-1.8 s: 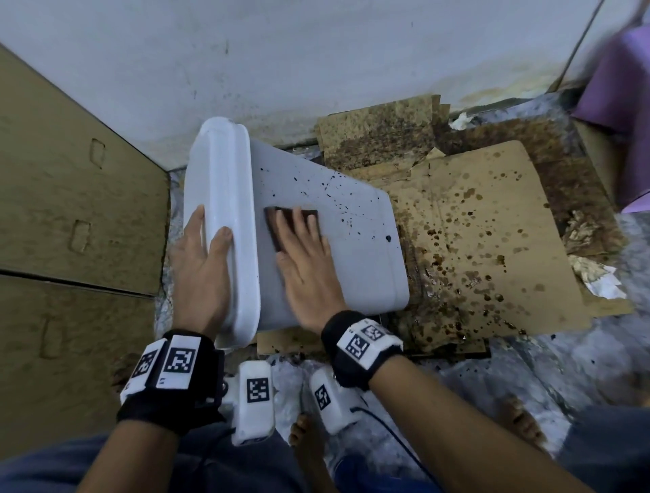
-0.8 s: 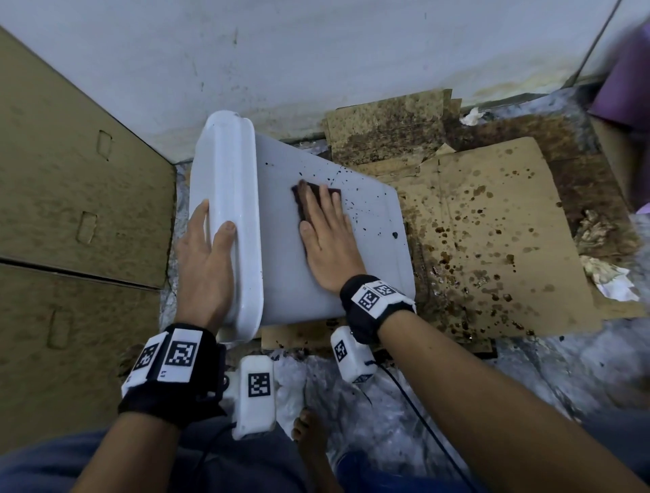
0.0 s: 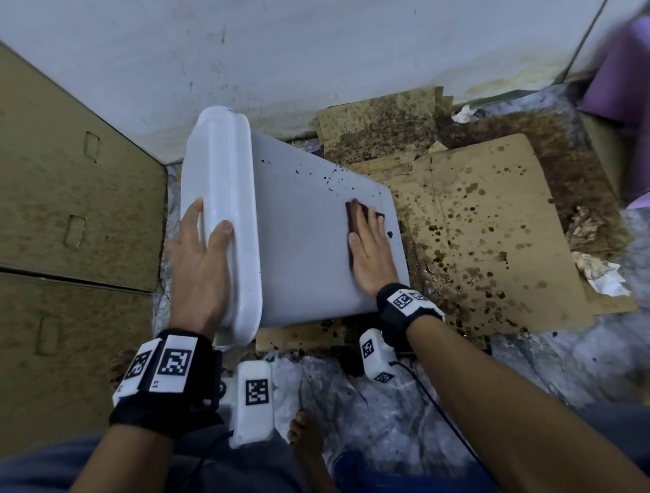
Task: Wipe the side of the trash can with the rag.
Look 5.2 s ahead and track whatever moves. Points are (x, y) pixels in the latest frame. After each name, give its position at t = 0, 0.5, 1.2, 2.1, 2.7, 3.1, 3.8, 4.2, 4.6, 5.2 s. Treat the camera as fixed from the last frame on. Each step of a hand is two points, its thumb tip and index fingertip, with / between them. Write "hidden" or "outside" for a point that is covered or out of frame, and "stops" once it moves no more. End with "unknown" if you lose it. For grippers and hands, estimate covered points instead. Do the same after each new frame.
grey trash can with white lid: (282, 230) (283, 230) (282, 231) (281, 230) (283, 234) (286, 228) (290, 263) (296, 278) (301, 278) (295, 283)
dark brown rag: (363, 222) (333, 223) (367, 235) (388, 242) (290, 211) (298, 208) (298, 253) (299, 209) (305, 197) (356, 206)
left hand: (220, 219)/(198, 195) (219, 223)/(198, 196) (219, 224)/(198, 197) (219, 223)/(197, 197) (220, 216)/(205, 200) (242, 173)/(215, 170) (253, 240)/(194, 172) (270, 261)/(200, 202) (286, 239)/(196, 180) (258, 236)/(185, 194)
right hand: (352, 231)/(358, 206) (327, 237)/(330, 205) (358, 249)/(365, 221) (378, 249)/(389, 230) (285, 238)/(285, 195) (294, 234)/(295, 191) (289, 293)/(290, 243) (283, 253)/(285, 200) (290, 232)/(295, 181) (337, 226)/(350, 190)

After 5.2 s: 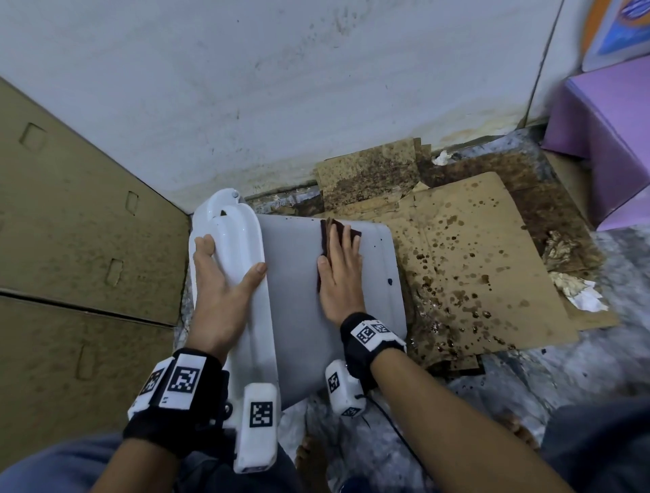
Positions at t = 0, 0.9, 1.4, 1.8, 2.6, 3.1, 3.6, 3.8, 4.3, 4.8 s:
grey trash can with white lid: (288, 300) (294, 294) (296, 294) (297, 294) (297, 291) (297, 293) (303, 296) (301, 299) (298, 299) (301, 294)
dark brown rag: (338, 238) (297, 223) (379, 243) (330, 245) (369, 249) (363, 239) (403, 265) (372, 237) (397, 241) (406, 250)
left hand: (258, 262)/(205, 234) (273, 260)/(219, 226) (271, 260)/(221, 224) (269, 262)/(220, 223) (265, 263)/(223, 224) (266, 261)/(220, 224) (273, 265)/(223, 225) (268, 268)/(219, 229) stops
right hand: (324, 254)/(334, 226) (283, 254)/(285, 214) (369, 255)/(382, 232) (317, 269)/(329, 234) (355, 264)/(370, 239) (347, 253)/(362, 227) (390, 269)/(408, 259) (355, 248)/(370, 223) (379, 246)/(394, 228) (397, 260)/(412, 246)

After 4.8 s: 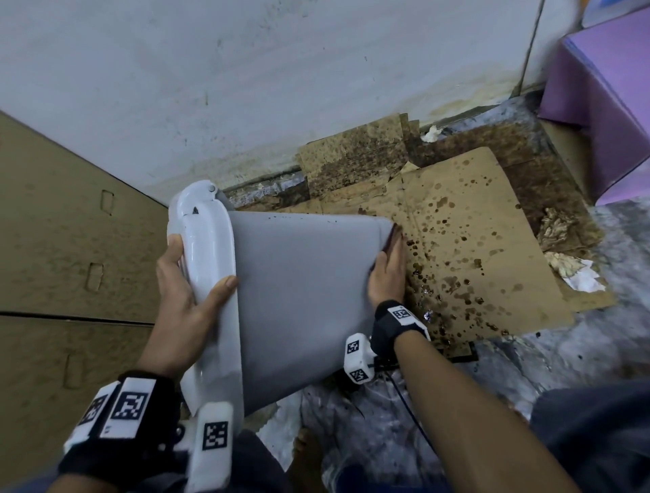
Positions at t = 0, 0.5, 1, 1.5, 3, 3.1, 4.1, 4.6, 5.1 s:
grey trash can with white lid: (274, 301) (268, 305) (277, 300) (282, 314) (284, 325) (284, 324) (269, 327) (249, 348) (255, 347)
dark brown rag: (392, 240) (377, 252) (408, 257) (254, 220) (318, 252) (351, 244) (305, 219) (226, 240) (262, 223)
left hand: (232, 278)/(183, 236) (225, 281)/(175, 241) (234, 279)/(183, 236) (251, 298)/(172, 228) (257, 300)/(184, 209) (252, 301)/(182, 211) (260, 300)/(182, 209) (262, 315)/(190, 214) (297, 307)/(207, 214)
right hand: (383, 251)/(398, 235) (366, 266)/(381, 243) (408, 266)/(416, 247) (266, 246)/(256, 208) (318, 281)/(320, 242) (347, 272)/(353, 235) (332, 227)/(301, 187) (232, 272)/(220, 241) (248, 220)/(239, 210)

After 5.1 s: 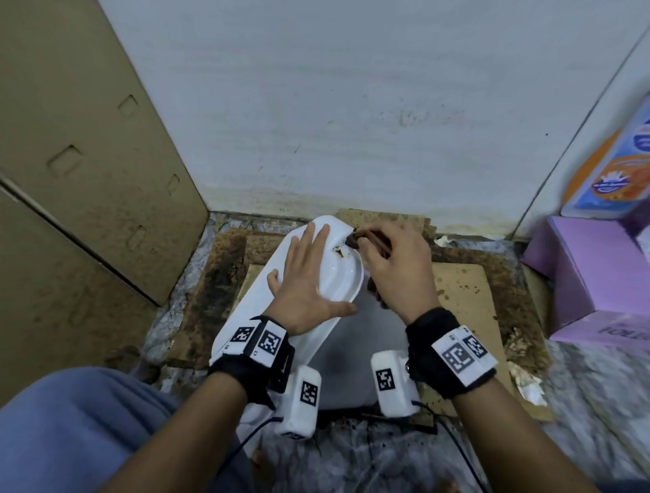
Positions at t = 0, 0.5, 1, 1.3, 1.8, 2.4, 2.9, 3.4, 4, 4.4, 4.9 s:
dark brown rag: (370, 244) (331, 246) (369, 253) (369, 256) (381, 243) (382, 237) (366, 240) (351, 242) (352, 255) (348, 253) (387, 259)
left hand: (360, 308)/(325, 225) (355, 301)/(319, 223) (380, 305)/(346, 223) (367, 299)/(332, 221) (366, 301)/(336, 221) (369, 300)/(340, 220) (367, 300)/(340, 221) (364, 295)/(322, 218) (360, 299)/(318, 221) stops
right hand: (363, 239)/(358, 230) (337, 247)/(333, 244) (367, 244)/(358, 242) (345, 242)/(354, 230) (368, 221)/(372, 214) (372, 222)/(376, 214) (349, 241)/(353, 229) (355, 239)/(348, 230) (353, 234)/(357, 221) (336, 239)/(342, 221) (387, 228)/(399, 220)

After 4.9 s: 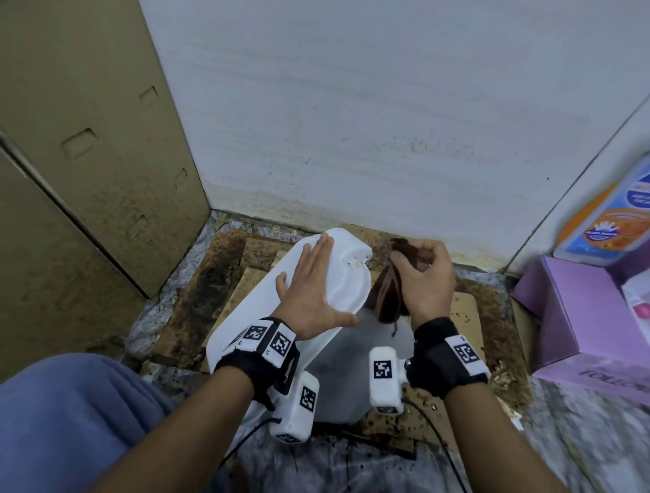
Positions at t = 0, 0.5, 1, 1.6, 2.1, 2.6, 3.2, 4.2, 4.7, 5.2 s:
grey trash can with white lid: (315, 335) (313, 332) (308, 331) (310, 338) (316, 346) (323, 347) (320, 344) (317, 348) (313, 341) (310, 345)
dark brown rag: (392, 281) (361, 252) (350, 262) (368, 299) (323, 290) (342, 289) (345, 309) (339, 307) (398, 346) (346, 322)
left hand: (359, 318)/(328, 236) (361, 318)/(326, 236) (350, 316)/(313, 234) (318, 266)/(301, 244) (300, 251)/(281, 237) (313, 244)/(291, 233) (296, 251)/(280, 239) (290, 255)/(276, 248) (292, 244)/(280, 244) (286, 245)/(271, 244)
right hand: (396, 251)/(408, 245) (359, 257)/(360, 242) (336, 254)/(344, 242) (369, 268)/(380, 271) (331, 303)/(333, 280) (343, 297)/(351, 276) (359, 302)/(356, 291) (335, 317)/(332, 297) (409, 349)/(401, 336) (350, 327)/(346, 307)

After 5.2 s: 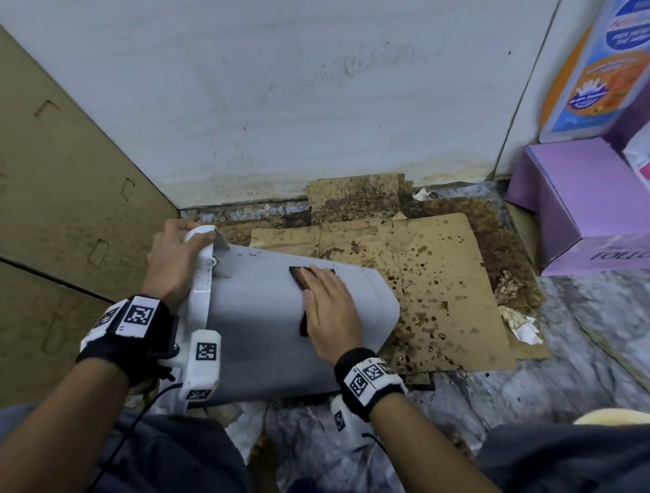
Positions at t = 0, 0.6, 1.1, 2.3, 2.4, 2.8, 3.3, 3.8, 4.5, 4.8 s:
grey trash can with white lid: (274, 319) (278, 319) (279, 328) (286, 272) (285, 272) (290, 277) (286, 275) (281, 279) (283, 278) (274, 278)
dark brown rag: (307, 285) (317, 292) (254, 294) (285, 230) (303, 240) (266, 248) (345, 263) (282, 255) (280, 252) (331, 264)
left hand: (210, 226)/(200, 230) (213, 229)/(208, 226) (223, 258)/(210, 232) (243, 247)/(225, 208) (246, 243)/(224, 214) (243, 210)/(225, 189) (233, 211)/(223, 207) (215, 213)/(208, 210) (216, 213)/(210, 210) (203, 218)/(201, 213)
right hand: (309, 289)/(305, 269) (324, 285)/(316, 270) (253, 290)/(246, 261) (287, 235)/(290, 211) (304, 239)/(309, 217) (269, 250)/(266, 218) (347, 261)/(351, 242) (286, 261)/(284, 231) (277, 260)/(277, 229) (333, 270)/(336, 242)

